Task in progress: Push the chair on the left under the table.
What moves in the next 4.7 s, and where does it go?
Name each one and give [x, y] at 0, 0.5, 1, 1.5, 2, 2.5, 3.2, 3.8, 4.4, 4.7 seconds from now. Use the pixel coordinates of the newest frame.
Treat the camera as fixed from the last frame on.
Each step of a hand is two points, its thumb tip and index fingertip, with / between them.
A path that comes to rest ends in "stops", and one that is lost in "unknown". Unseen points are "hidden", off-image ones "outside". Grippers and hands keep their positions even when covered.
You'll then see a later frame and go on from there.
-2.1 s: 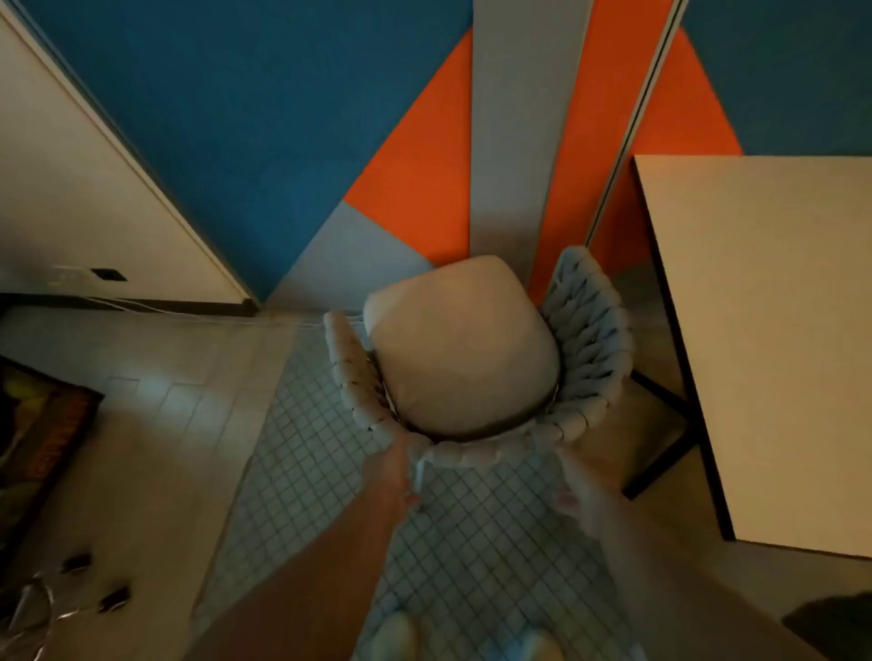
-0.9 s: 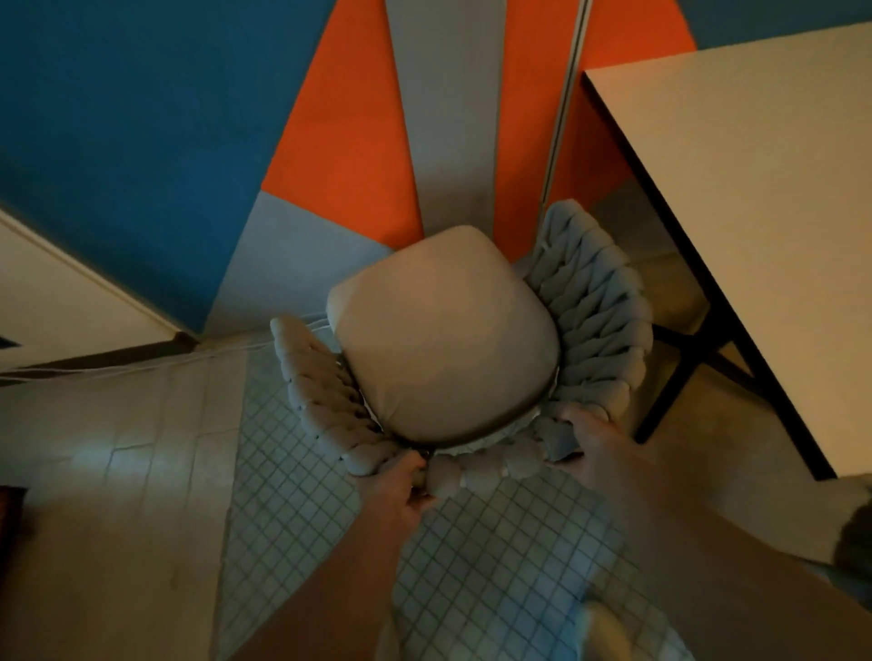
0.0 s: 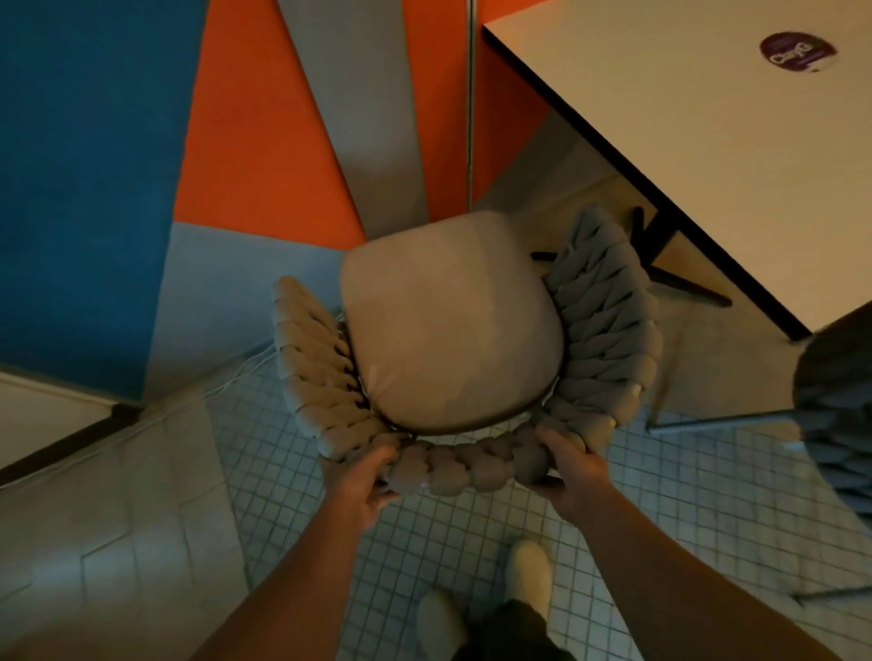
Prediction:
grey woven-back chair: [454, 330] [457, 326] [455, 326] [468, 327] [482, 320] [478, 318] [475, 315] [486, 314] [486, 306] [483, 304]
left hand: [399, 455]/[380, 449] [372, 423]/[331, 423] [365, 429]/[330, 405] [349, 390]/[326, 364] [343, 360]/[329, 353] [346, 379]/[331, 349] [330, 315]/[330, 282] [344, 310]/[328, 283] [335, 284]/[329, 251] [333, 259]/[329, 227]
right hand: [533, 429]/[549, 438] [563, 402]/[583, 411] [564, 422]/[587, 413] [531, 453]/[560, 459] [552, 441]/[562, 467] [547, 449]/[565, 466] [471, 452]/[475, 469] [488, 434]/[503, 465] [458, 429]/[471, 451] [431, 413]/[444, 440]

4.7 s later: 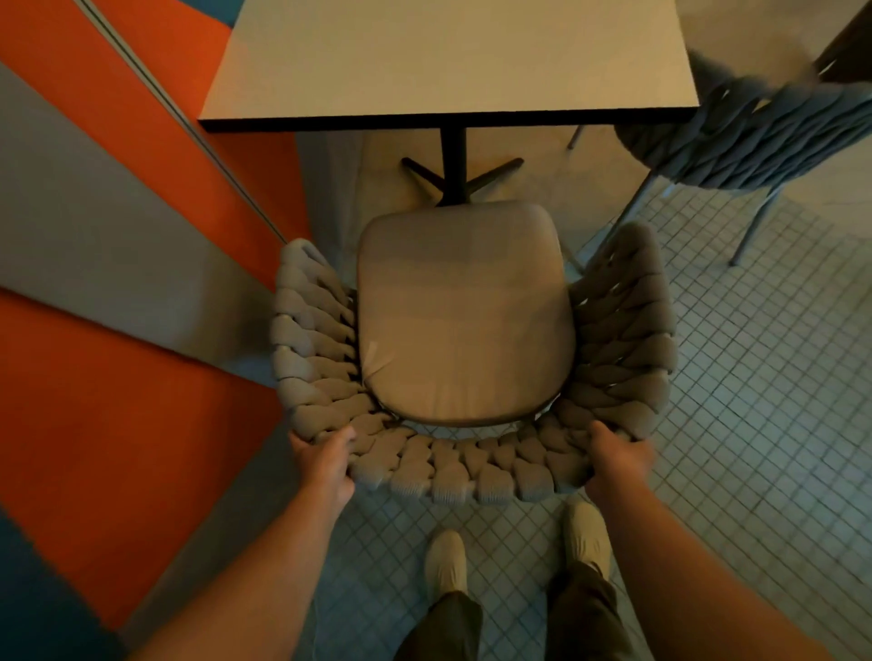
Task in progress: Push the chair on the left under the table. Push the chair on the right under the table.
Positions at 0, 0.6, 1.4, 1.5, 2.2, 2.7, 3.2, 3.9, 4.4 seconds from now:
grey woven-back chair: [466, 319] [459, 334] [441, 334] [439, 332] [439, 331] [434, 325] stops
left hand: [359, 432]/[304, 417] [329, 452]/[281, 428] [315, 462]/[266, 445] [310, 457]/[261, 442] [335, 496]/[301, 465] [384, 570]/[383, 514] [426, 551]/[427, 496] [706, 539]/[668, 482] outside/[817, 449]
right hand: [591, 421]/[614, 424] [561, 459]/[588, 462] [527, 461]/[555, 464] [520, 460]/[549, 459] [531, 489]/[539, 516] [507, 547]/[513, 512] [532, 529]/[545, 493] [814, 536]/[802, 499] outside

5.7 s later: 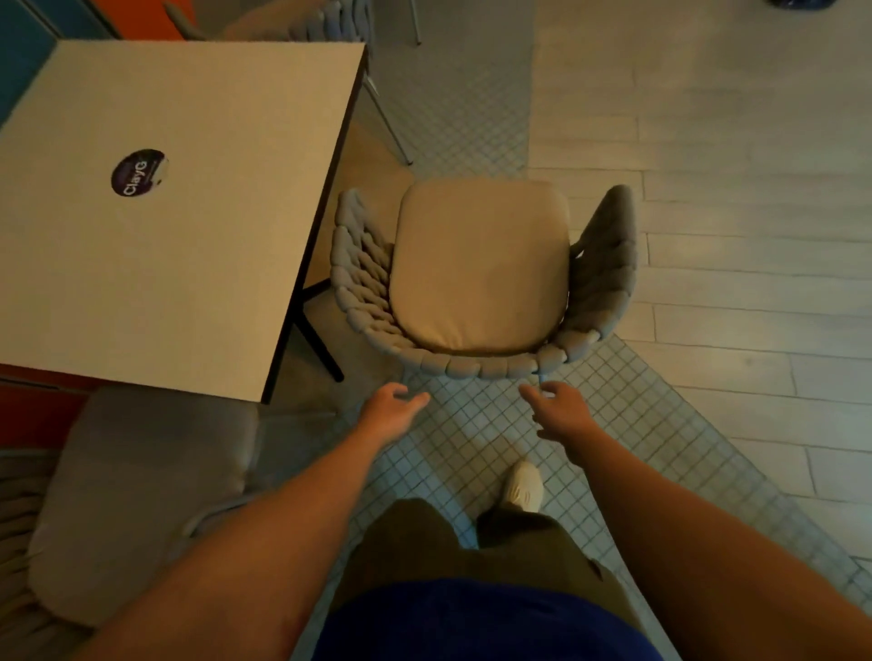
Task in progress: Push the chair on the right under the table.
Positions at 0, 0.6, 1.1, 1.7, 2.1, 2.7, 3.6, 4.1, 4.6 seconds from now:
grey woven-back chair: [480, 267] [480, 261] [481, 261] [473, 256] [464, 251] [471, 244] [467, 248] [458, 249] [453, 249]
left hand: [428, 391]/[407, 390] [391, 327]/[374, 335] [389, 336]/[381, 329] [405, 344]/[397, 336] [429, 349]/[421, 342] [459, 344]/[428, 350] [462, 331]/[453, 339] [481, 341]/[465, 346] [515, 326]/[498, 336]
right hand: [517, 379]/[542, 385] [520, 343]/[529, 361] [510, 354]/[530, 366] [534, 330]/[548, 336] [553, 307]/[568, 314] [578, 283]/[583, 290] [575, 276]/[576, 279] [579, 258]/[578, 256] [581, 224]/[582, 224]

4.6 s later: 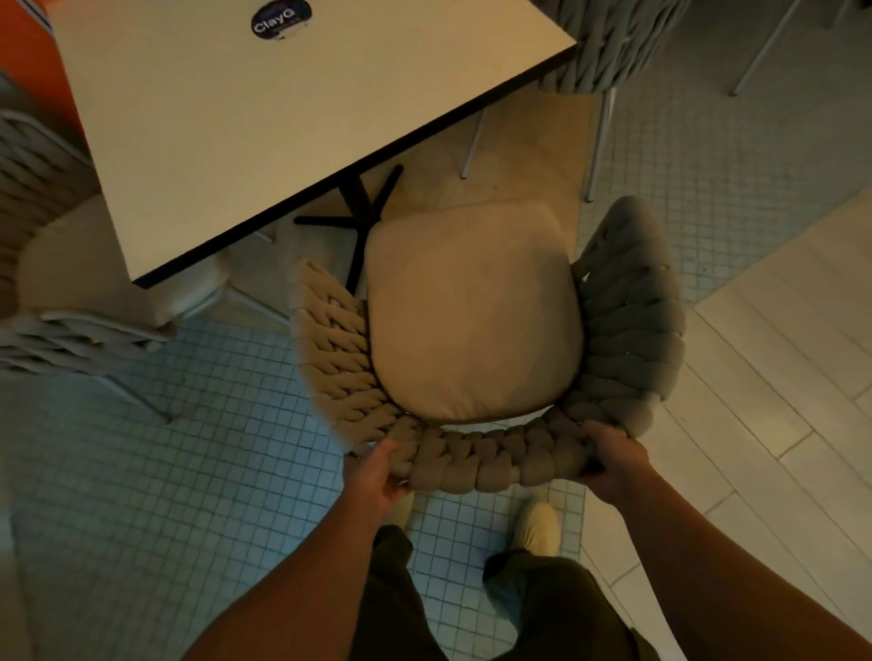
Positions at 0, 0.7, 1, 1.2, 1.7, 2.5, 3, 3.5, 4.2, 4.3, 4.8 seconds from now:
grey woven-back chair: [474, 313] [473, 314] [473, 315] [473, 319] [474, 319] [473, 316] [454, 312] [447, 311] [443, 308] [443, 309] [454, 311]
left hand: [403, 442]/[391, 430] [426, 461]/[420, 465] [471, 499]/[436, 452] [486, 509]/[457, 448] [512, 504]/[479, 447] [571, 481]/[518, 438] [545, 465]/[498, 425] [521, 468]/[477, 431] [526, 455]/[473, 426] [524, 452]/[471, 427] [554, 454]/[491, 435]
right hand: [573, 428]/[586, 426] [602, 443]/[616, 450] [536, 483]/[543, 434] [538, 501]/[540, 448] [561, 484]/[571, 451] [613, 448]/[605, 413] [586, 430]/[573, 396] [567, 437]/[556, 397] [565, 431]/[570, 389] [565, 430]/[569, 387] [593, 429]/[591, 384]

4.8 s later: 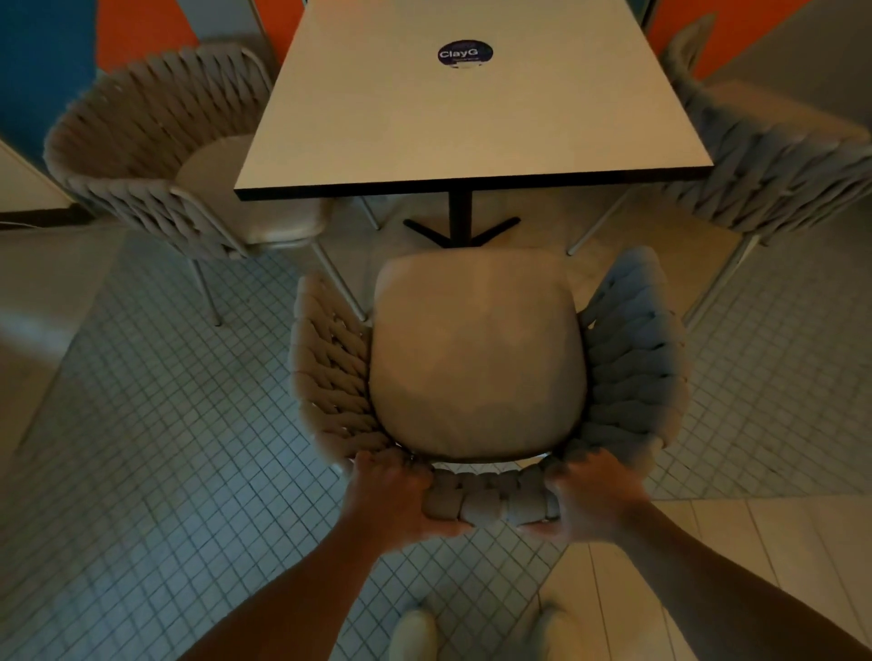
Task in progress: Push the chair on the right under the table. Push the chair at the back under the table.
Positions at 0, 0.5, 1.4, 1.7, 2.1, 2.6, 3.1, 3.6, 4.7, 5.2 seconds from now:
left hand: [469, 525]/[430, 474] [459, 531]/[425, 479] [415, 560]/[399, 529] [430, 547]/[391, 545] [596, 546]/[539, 529] outside/[831, 497] outside/[855, 322] outside/[857, 188] [712, 57]/[682, 48] [686, 77]/[655, 73]
right hand: [521, 525]/[552, 484] [511, 537]/[548, 500] [496, 548]/[521, 524] [504, 536]/[530, 527] [647, 546]/[660, 521] outside outside outside [821, 140]/[811, 158] [813, 158]/[813, 169]

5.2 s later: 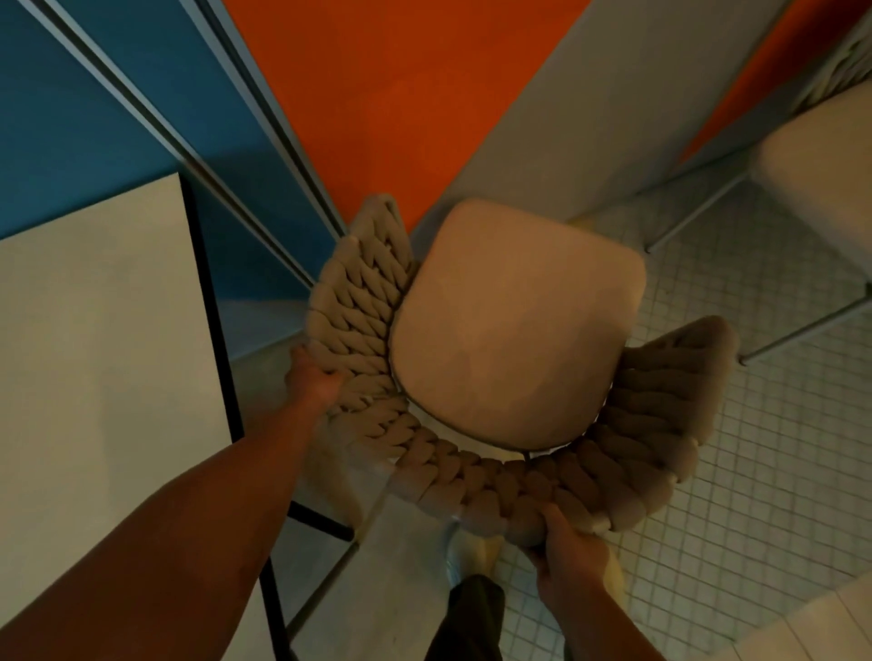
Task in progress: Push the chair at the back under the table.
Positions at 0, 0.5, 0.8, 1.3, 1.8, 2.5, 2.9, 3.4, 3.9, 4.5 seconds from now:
grey woven-back chair: [515, 327] [502, 336] [494, 342] [493, 343] [492, 347] [493, 359] [487, 361] [490, 358] [491, 359] [483, 364]
left hand: [347, 366]/[310, 352] [368, 432]/[332, 425] [375, 472]/[335, 474] [420, 492]/[398, 465] [508, 565]/[465, 483] [594, 560]/[518, 503] [576, 536]/[524, 522] [476, 513]/[459, 523] [479, 528]/[434, 532] [519, 531]/[486, 540]
right hand: [537, 509]/[545, 510] [611, 497]/[622, 497] [629, 475]/[640, 476] [627, 493]/[657, 447] [542, 566]/[547, 507] [632, 557]/[613, 490] [630, 535]/[620, 478] [625, 471]/[652, 454] [623, 474]/[636, 457] [652, 439]/[664, 425]

